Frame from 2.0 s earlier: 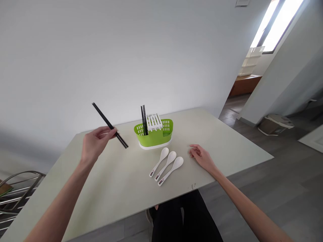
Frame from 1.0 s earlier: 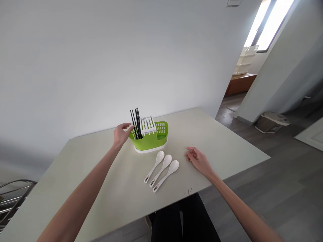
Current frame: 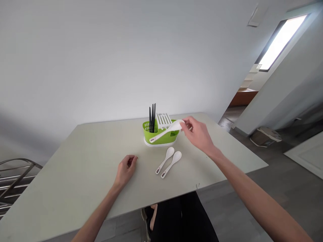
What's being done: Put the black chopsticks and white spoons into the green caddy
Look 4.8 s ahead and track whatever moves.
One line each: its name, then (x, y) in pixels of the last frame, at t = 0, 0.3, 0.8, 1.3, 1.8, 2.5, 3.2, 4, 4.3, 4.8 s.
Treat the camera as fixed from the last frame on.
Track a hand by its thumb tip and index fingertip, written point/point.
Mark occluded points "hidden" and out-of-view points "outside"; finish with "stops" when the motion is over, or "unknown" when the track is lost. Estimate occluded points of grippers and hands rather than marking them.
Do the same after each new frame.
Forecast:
white spoon: (167, 131) (150, 121) (145, 122) (141, 124) stops
white spoon: (172, 163) (172, 163) (172, 163) (172, 163) (172, 163) (169, 170) (145, 126) (144, 123) stops
white spoon: (166, 159) (166, 159) (166, 159) (166, 159) (166, 159) (166, 159) (166, 159) (166, 159) (165, 160) (155, 136)
right hand: (181, 123)/(181, 126) (155, 113)/(154, 113) (142, 126)/(140, 123) (139, 126)/(141, 124) (139, 122)/(142, 121) (177, 157)/(179, 161) (151, 123)/(148, 122) (150, 135)/(148, 135) (172, 150)/(174, 150) (162, 125)/(162, 127)

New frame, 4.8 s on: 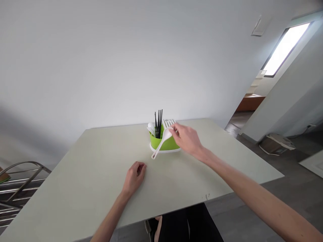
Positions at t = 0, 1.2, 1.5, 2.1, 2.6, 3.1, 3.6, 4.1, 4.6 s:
green utensil caddy: (163, 140) (165, 140) (176, 135) (193, 129) (195, 128) (195, 128) (195, 128) (195, 128) (185, 132)
white spoon: (163, 141) (183, 118) stops
left hand: (145, 165)/(145, 169) (146, 166)/(146, 170) (146, 166)/(145, 170) (147, 165)/(145, 169) (144, 178)/(140, 168) (136, 192)/(132, 176) (134, 192)/(130, 175) (136, 192)/(132, 175) (136, 193)/(133, 177)
right hand: (171, 131)/(170, 132) (167, 135)/(164, 127) (180, 127)/(175, 122) (198, 131)/(196, 121) (196, 166)/(194, 157) (197, 167)/(194, 158) (198, 164)/(196, 153) (203, 139)/(204, 127) (192, 145)/(192, 132)

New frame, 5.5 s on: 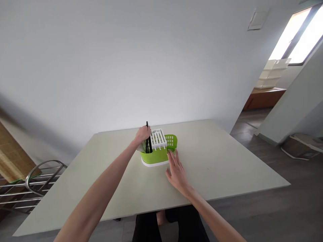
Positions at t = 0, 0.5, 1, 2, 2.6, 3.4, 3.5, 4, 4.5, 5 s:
pair of black chopsticks: (147, 138) (105, 132) (87, 181) stops
bunch of black chopsticks: (149, 138) (105, 131) (90, 180) stops
white spoon: (138, 148) (138, 148) (138, 148) (138, 148) (140, 148) (143, 148) (135, 141) (111, 170) (115, 170) (116, 163)
white spoon: (136, 139) (136, 139) (136, 139) (136, 139) (145, 140) (143, 145) (134, 138) (107, 172) (108, 172) (112, 165)
white spoon: (176, 122) (176, 122) (176, 122) (176, 122) (147, 140) (141, 141) (131, 135) (99, 178) (106, 177) (106, 171)
left hand: (153, 125)/(150, 131) (91, 121)/(90, 125) (101, 153)/(99, 158) (113, 167)/(110, 157) (149, 142)/(147, 137) (142, 132)/(139, 133) (127, 125)/(125, 127) (117, 155)/(111, 158) (119, 151)/(116, 157) (112, 171)/(113, 171)

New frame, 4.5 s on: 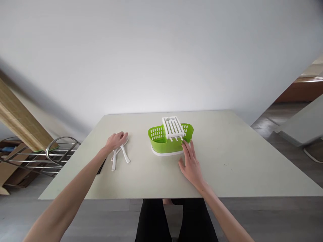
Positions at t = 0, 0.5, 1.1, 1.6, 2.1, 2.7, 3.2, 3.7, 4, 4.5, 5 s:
green utensil caddy: (171, 140) (171, 140) (156, 132) (125, 125) (125, 124) (125, 124) (125, 124) (125, 124) (124, 123) (129, 121) (142, 120)
white spoon: (124, 152) (124, 145) stops
white spoon: (116, 153) (121, 147) stops
left hand: (127, 134)/(124, 140) (121, 154)/(122, 154) (128, 180)/(126, 185) (125, 181)/(123, 188) (124, 178)/(124, 183) (123, 157)/(119, 158) (120, 152)/(117, 148) (120, 114)/(118, 107) (122, 115)/(120, 109) (125, 112)/(125, 107) (141, 115)/(140, 108)
right hand: (184, 158)/(183, 142) (184, 158)/(183, 143) (167, 147)/(161, 133) (136, 137)/(130, 128) (181, 159)/(178, 147) (187, 163)/(185, 153) stops

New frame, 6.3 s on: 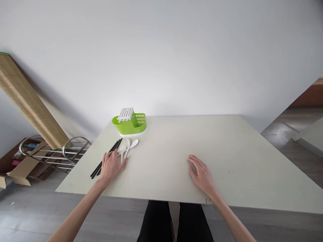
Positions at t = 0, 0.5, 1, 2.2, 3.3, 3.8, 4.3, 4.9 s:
green utensil caddy: (130, 124) (130, 124) (130, 124) (130, 124) (135, 124) (165, 124) (177, 129) (175, 129)
pair of black chopsticks: (104, 159) (104, 159) (104, 159) (135, 154) (146, 164) stops
bunch of black chopsticks: (111, 154) (111, 154) (111, 154) (136, 154) (152, 163) stops
white spoon: (132, 145) (137, 145) (180, 148) (197, 153) (201, 156) (200, 155) (202, 157) (204, 159)
white spoon: (127, 146) (133, 145) (174, 146) (196, 151) (202, 156) stops
white spoon: (122, 151) (130, 148) (170, 149) (196, 152) (199, 155) (199, 154) (201, 157) (203, 158)
left hand: (126, 157)/(121, 149) (134, 157)/(133, 150) (178, 161)/(176, 152) (135, 165)/(135, 155) (136, 120)/(134, 112) (168, 120)/(167, 113) (175, 126)/(177, 118) (139, 158)/(140, 157)
right hand: (190, 167)/(187, 160) (189, 167)/(187, 159) (188, 162)/(188, 153) (202, 169)/(196, 158) (203, 171)/(200, 158) (204, 170)/(201, 157) (208, 169)/(206, 157) (194, 176)/(190, 179)

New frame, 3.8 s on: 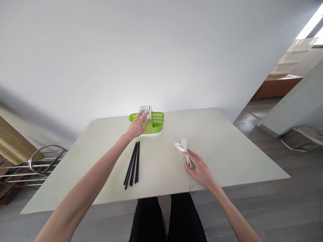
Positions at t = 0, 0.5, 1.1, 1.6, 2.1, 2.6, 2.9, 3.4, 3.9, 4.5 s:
green utensil caddy: (148, 124) (159, 128) stops
pair of black chopsticks: (130, 165) (130, 165) (130, 165) (130, 165) (124, 164) (130, 162) (148, 175) (151, 178) (145, 149) (146, 111)
left hand: (149, 119)/(149, 112) (156, 124)/(158, 117) (122, 161)/(124, 160) (131, 168)/(129, 166) (124, 168)/(122, 168) (132, 167)/(131, 168) (151, 181)/(149, 188) (151, 176)/(153, 176) (144, 137)/(144, 138) (146, 103)/(144, 104)
right hand: (187, 163)/(184, 152) (189, 161)/(188, 150) (178, 170)/(174, 174) (176, 171)/(174, 174) (176, 171)/(174, 175) (168, 170)/(166, 171) (151, 162)/(148, 166) (153, 168)/(153, 176) (159, 171)/(156, 167) (166, 168)/(164, 168)

